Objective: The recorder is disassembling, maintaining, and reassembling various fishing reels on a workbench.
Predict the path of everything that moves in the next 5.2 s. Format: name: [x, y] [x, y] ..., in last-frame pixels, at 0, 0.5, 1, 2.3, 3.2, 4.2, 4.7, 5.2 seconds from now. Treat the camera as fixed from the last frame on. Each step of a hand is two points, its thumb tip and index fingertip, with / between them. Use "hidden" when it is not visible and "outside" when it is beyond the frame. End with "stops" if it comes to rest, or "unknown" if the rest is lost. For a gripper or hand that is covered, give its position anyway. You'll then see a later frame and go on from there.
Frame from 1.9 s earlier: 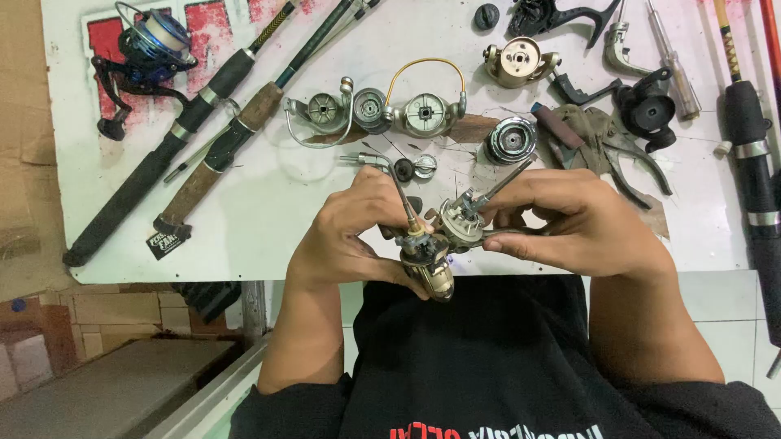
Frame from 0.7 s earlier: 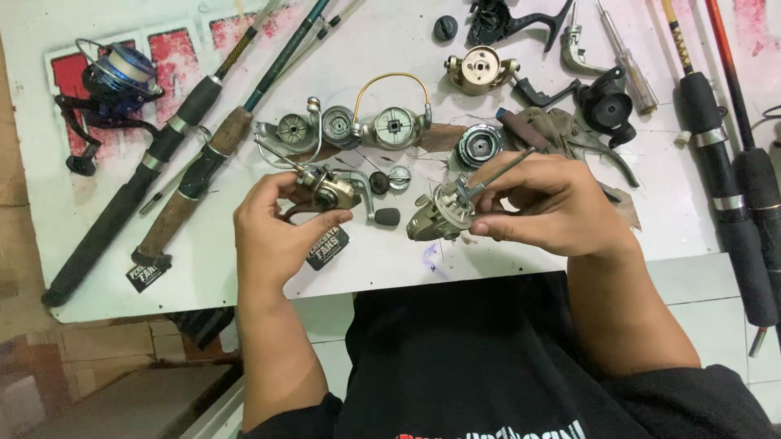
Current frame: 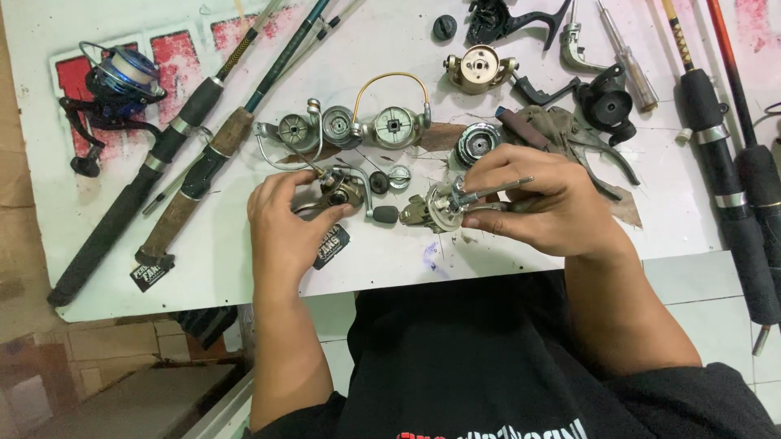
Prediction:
silver reel body with shaft: [439, 207] [435, 200] [310, 175] [365, 198] [365, 204] [330, 193] [377, 175] [363, 196]
black and silver spool: [478, 145] [478, 145] [467, 154] [510, 142] [462, 161] [421, 193] stops
clear-handled screwdriver: [627, 63] [627, 63] [627, 63] [627, 63] [627, 63] [627, 63] [639, 56] [577, 80]
left hand: [355, 212]/[314, 178] [352, 208]/[315, 167] [297, 194]/[294, 162] [377, 220]/[360, 170] [400, 226]/[351, 184] [317, 204]/[307, 149] [375, 187]/[355, 129] [356, 213]/[341, 155]
right hand: [461, 218]/[461, 195] [451, 210]/[451, 189] [478, 152]/[466, 124] [502, 158]/[516, 100] [462, 191]/[454, 123] [551, 99]/[551, 96] [658, 73]/[673, 61] [595, 93]/[601, 78]

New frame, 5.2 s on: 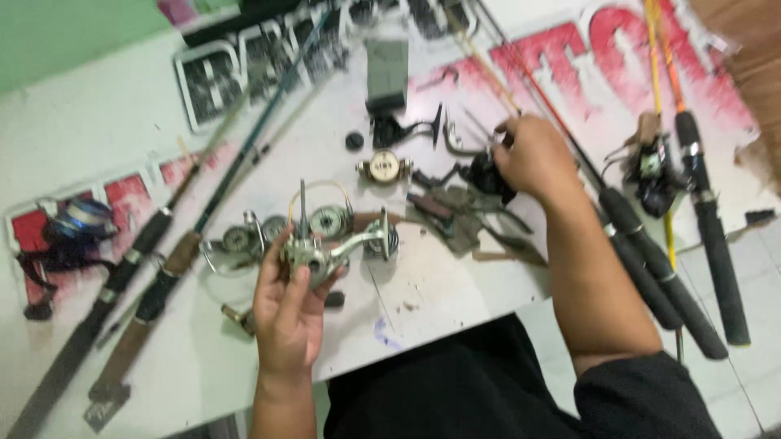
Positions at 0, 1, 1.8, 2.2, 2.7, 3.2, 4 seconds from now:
silver reel body with shaft: [311, 257] [285, 281] [260, 292] [247, 306] [238, 306] [249, 304] [246, 305]
clear-handled screwdriver: [491, 139] [384, 285] [374, 297] [372, 301] [365, 299] [355, 299] [352, 304]
left hand: [305, 273]/[290, 226] [279, 308]/[260, 262] [242, 311]/[250, 262] [253, 336]/[240, 277] [238, 336]/[229, 280] [274, 326]/[237, 279] [267, 330]/[233, 284]
right hand: [499, 149]/[502, 137] [391, 307]/[375, 285] [368, 324]/[359, 300] [365, 331]/[356, 304] [355, 325]/[347, 301] [346, 326]/[339, 301] [339, 329]/[333, 307]

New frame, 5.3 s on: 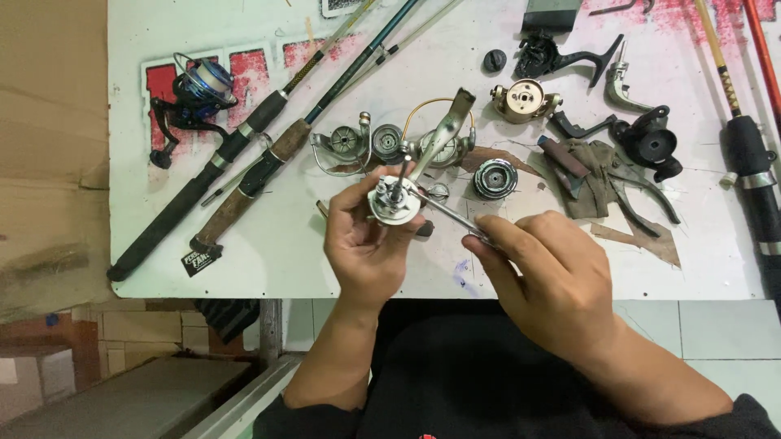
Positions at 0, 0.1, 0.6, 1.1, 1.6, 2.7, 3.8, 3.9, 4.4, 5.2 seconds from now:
silver reel body with shaft: [394, 200] [383, 191] [382, 196] [388, 199] [385, 200] [397, 195] [397, 200] [399, 199] [399, 188] [421, 204]
clear-handled screwdriver: [473, 229] [474, 229] [483, 225] [482, 225] [479, 222] [478, 216] [495, 226] [490, 225] [500, 209] [517, 213]
left hand: [421, 221]/[379, 176] [402, 215]/[375, 161] [347, 184]/[370, 161] [361, 186]/[382, 165] [384, 194]/[396, 174] [396, 182]/[408, 168] [409, 205]/[410, 175] [413, 208]/[412, 175] [404, 185]/[402, 159] [420, 214]/[416, 174]
right hand: [469, 236]/[482, 220] [471, 249]/[482, 224] [491, 243]/[487, 225] [490, 241]/[486, 226] [495, 216]/[494, 224] [483, 229]/[494, 216] [497, 244]/[490, 218] [497, 234]/[499, 220] [506, 203]/[503, 180] [451, 229]/[461, 216]

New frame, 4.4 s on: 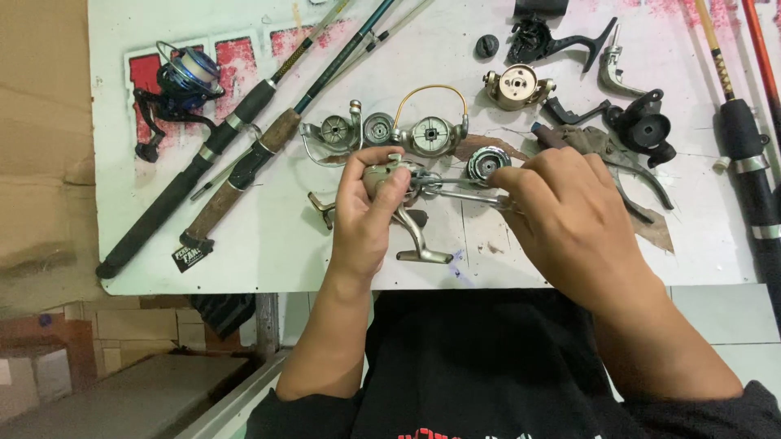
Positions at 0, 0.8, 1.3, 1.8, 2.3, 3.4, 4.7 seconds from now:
silver reel body with shaft: [394, 182] [418, 197] [418, 196] [388, 183] [381, 181] [376, 191] [393, 175]
clear-handled screwdriver: [498, 201] [517, 204] [502, 202] [508, 191] [500, 209] [490, 209] [491, 211]
left hand: [400, 179]/[397, 152] [416, 208]/[411, 167] [396, 193]/[410, 162] [375, 201]/[388, 149] [380, 192]/[383, 142] [392, 212]/[382, 157] [385, 184]/[385, 149]
right hand: [504, 195]/[500, 172] [448, 223]/[459, 210] [450, 227]/[450, 201] [516, 230]/[513, 176] [520, 227]/[523, 205] [497, 230]/[510, 208] [495, 221]/[496, 204]

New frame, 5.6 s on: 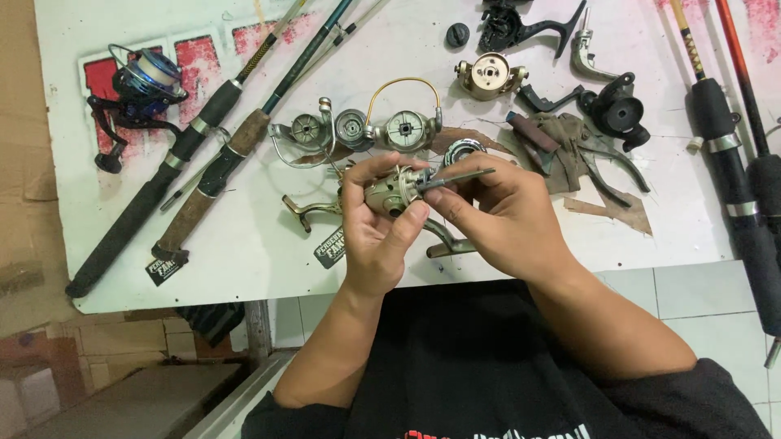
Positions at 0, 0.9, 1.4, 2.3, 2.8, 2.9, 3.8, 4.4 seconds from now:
silver reel body with shaft: [397, 193] [392, 211] [405, 207] [396, 205] stops
small metal reel part: hidden [481, 195] [462, 196] [429, 197] [431, 199] [430, 199] hidden hidden
left hand: [425, 206]/[393, 156] [374, 218]/[400, 165] [397, 223]/[402, 167] [412, 225]/[393, 169] [415, 229]/[394, 172] [415, 227]/[394, 173] [411, 221]/[388, 169] [413, 222]/[388, 170]
right hand: [432, 201]/[433, 192] [482, 199]/[486, 191] [429, 219]/[436, 215] [435, 227]/[442, 221] [434, 233]/[441, 225] [435, 233]/[442, 226] [425, 220]/[427, 211] [426, 218]/[428, 214]

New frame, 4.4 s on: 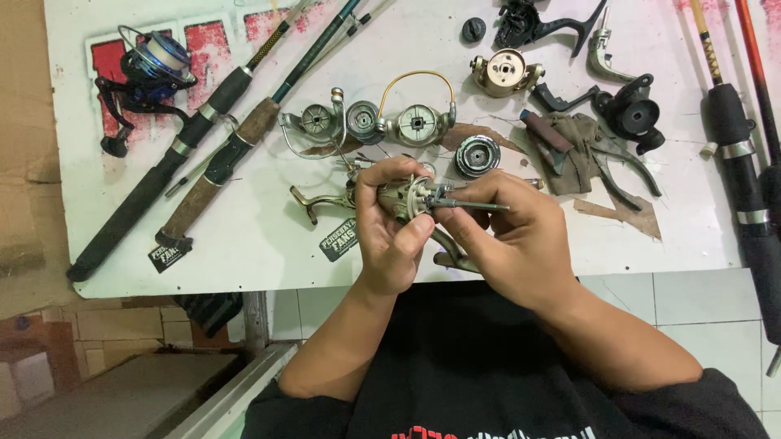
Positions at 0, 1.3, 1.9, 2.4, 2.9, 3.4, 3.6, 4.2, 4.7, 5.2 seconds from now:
silver reel body with shaft: [409, 198] [362, 173] [359, 176] [360, 180] [364, 183] stops
clear-handled screwdriver: [531, 183] [484, 189] [510, 184] [476, 190] [471, 192] [474, 195] [477, 198] [481, 199] [484, 191] [484, 191]
left hand: [427, 218]/[402, 164] [365, 185]/[353, 137] [381, 199]/[346, 144] [386, 198]/[353, 148] [392, 202]/[360, 151] [397, 205]/[366, 157] stops
right hand: [440, 214]/[443, 210] [501, 201]/[496, 186] [540, 202]/[528, 180] [500, 204]/[492, 183] [495, 199]/[488, 196] [498, 213]/[479, 190] [489, 227]/[494, 185] [493, 216]/[503, 191] [490, 207]/[510, 184] [493, 206]/[507, 180]

